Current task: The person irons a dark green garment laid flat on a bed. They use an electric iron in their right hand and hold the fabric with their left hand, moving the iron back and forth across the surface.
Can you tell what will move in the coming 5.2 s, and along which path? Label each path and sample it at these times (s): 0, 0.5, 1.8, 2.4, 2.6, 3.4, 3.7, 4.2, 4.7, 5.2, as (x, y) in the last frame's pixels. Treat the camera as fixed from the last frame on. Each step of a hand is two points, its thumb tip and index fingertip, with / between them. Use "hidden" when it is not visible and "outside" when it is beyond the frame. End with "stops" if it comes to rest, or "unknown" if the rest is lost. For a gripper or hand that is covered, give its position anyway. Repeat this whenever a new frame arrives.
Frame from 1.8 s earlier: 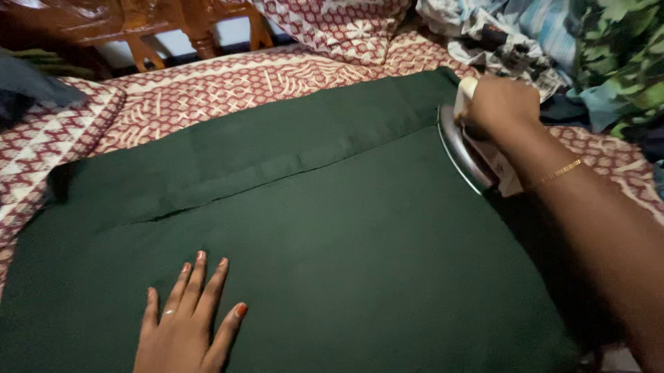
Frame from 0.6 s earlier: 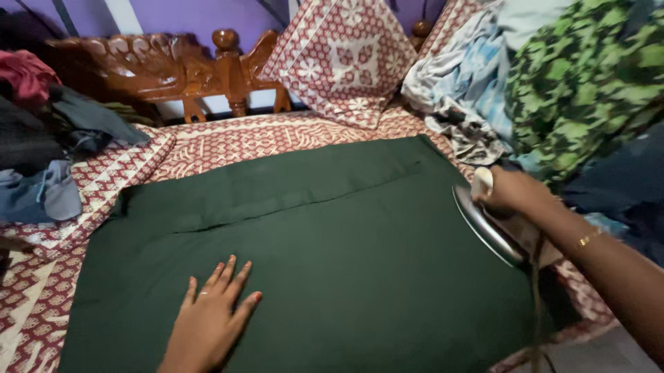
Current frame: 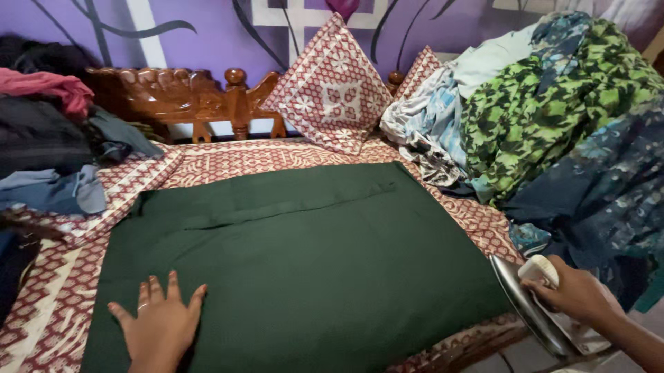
white and silver electric iron: (545, 309) (440, 282) (419, 213) (511, 289) (477, 320) (360, 224) (354, 206) (352, 198) (423, 272) (428, 320)
left hand: (200, 289)/(166, 272) (287, 318)/(272, 280) (268, 292)/(260, 264) (125, 300)/(110, 277) (170, 290)/(162, 262) (275, 282)/(267, 255) (277, 281)/(268, 254) (276, 278)/(268, 252) (198, 278)/(181, 251) (195, 276)/(169, 248)
right hand: (525, 283)/(539, 266) (427, 258)/(436, 239) (402, 199)/(412, 182) (491, 269)/(493, 242) (467, 305)/(468, 270) (346, 206)/(360, 191) (341, 191)/(356, 175) (340, 186)/(350, 172) (396, 251)/(409, 228) (423, 322)/(424, 292)

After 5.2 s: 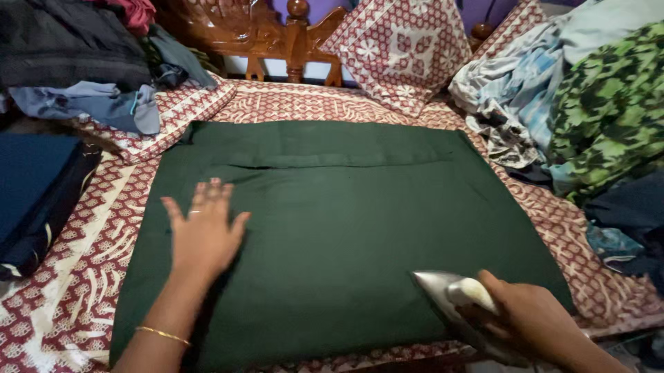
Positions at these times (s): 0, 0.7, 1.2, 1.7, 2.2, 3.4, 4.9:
white and silver electric iron: (475, 313) (366, 186) (359, 164) (428, 278) (387, 315) (312, 159) (291, 246)
left hand: (245, 216)/(224, 184) (251, 202)/(240, 176) (247, 193)/(234, 172) (234, 197)/(218, 175) (256, 224)/(239, 191) (251, 193)/(239, 165) (223, 293)/(198, 206)
right hand: (470, 314)/(476, 284) (349, 172)/(363, 147) (338, 150)/(356, 136) (418, 259)/(428, 231) (391, 313)/(397, 268) (287, 151)/(307, 135) (270, 226)/(291, 206)

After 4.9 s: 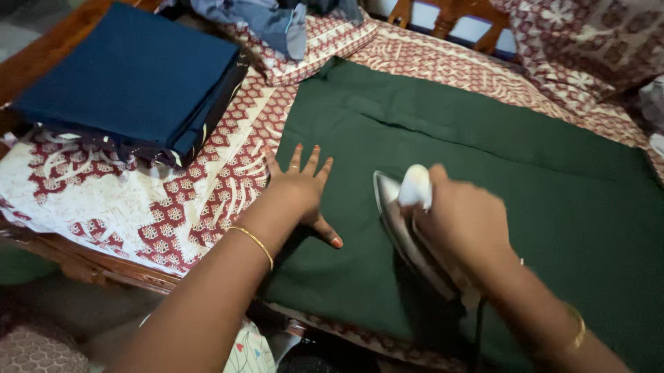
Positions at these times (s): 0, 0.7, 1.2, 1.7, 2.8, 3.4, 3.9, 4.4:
white and silver electric iron: (423, 236) (413, 123) (439, 174) (434, 313) (391, 140) (402, 111) (409, 157) (443, 280)
left hand: (334, 252)/(328, 158) (326, 262)/(336, 167) (321, 250)/(325, 164) (312, 261)/(303, 168) (373, 256)/(358, 176) (376, 257)/(369, 176) (349, 183)/(323, 137) (331, 188)/(308, 149)
right hand: (408, 206)/(437, 195) (397, 105)/(422, 91) (410, 150)/(426, 145) (411, 316)/(443, 282) (377, 109)/(397, 77) (389, 89)/(403, 53) (390, 132)/(408, 83) (427, 233)/(447, 196)

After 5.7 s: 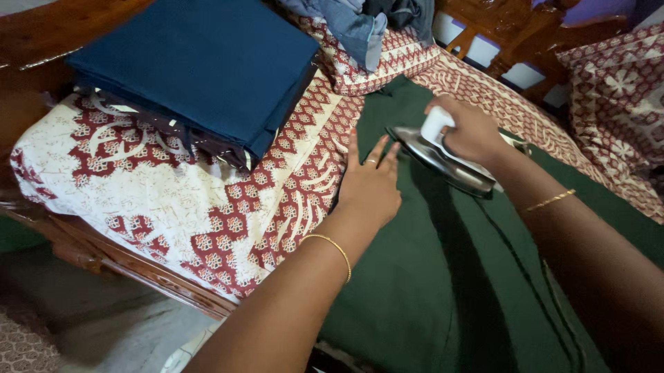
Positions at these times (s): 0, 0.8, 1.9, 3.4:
white and silver electric iron: (452, 153) (593, 230) (437, 143) (641, 311)
left hand: (400, 195)/(395, 158) (425, 177)/(408, 142) (421, 222)/(374, 165) (389, 280)/(349, 202)
right hand: (443, 133)/(431, 110) (596, 222)/(589, 193) (428, 125)/(413, 102) (619, 309)/(639, 277)

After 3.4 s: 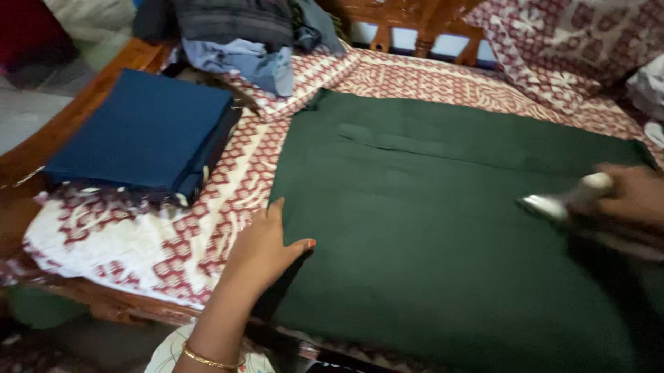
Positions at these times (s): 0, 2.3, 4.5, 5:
white and silver electric iron: (591, 213) (649, 248) hidden hidden
left hand: (312, 247)/(274, 202) (328, 259)/(303, 197) (393, 259)/(371, 210) (398, 218)/(375, 249)
right hand: (572, 218)/(580, 184) (609, 265)/(646, 229) unknown

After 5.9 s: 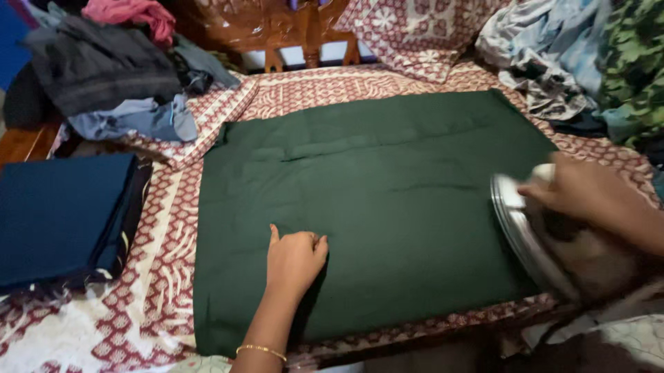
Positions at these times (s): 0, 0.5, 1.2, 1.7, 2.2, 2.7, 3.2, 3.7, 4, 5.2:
white and silver electric iron: (550, 236) (466, 231) (427, 178) (430, 179) (474, 256) (463, 259) (407, 185) (396, 155) (400, 153) (459, 238)
left hand: (324, 238)/(316, 250) (333, 244)/(322, 255) (333, 240)/(329, 249) (317, 232)/(309, 238) (315, 230)/(304, 231) (316, 235)/(303, 202) (315, 233)/(308, 197) (318, 225)/(305, 195) (307, 217)/(301, 191) (322, 229)/(289, 194)
right hand: (523, 191)/(558, 164) (420, 183)/(441, 173) (394, 143)/(416, 131) (398, 147)/(420, 127) (436, 211)/(453, 192) (426, 228)/(439, 203) (383, 155)/(394, 134) (378, 127)/(391, 106) (381, 125)/(396, 103) (421, 207)/(428, 161)

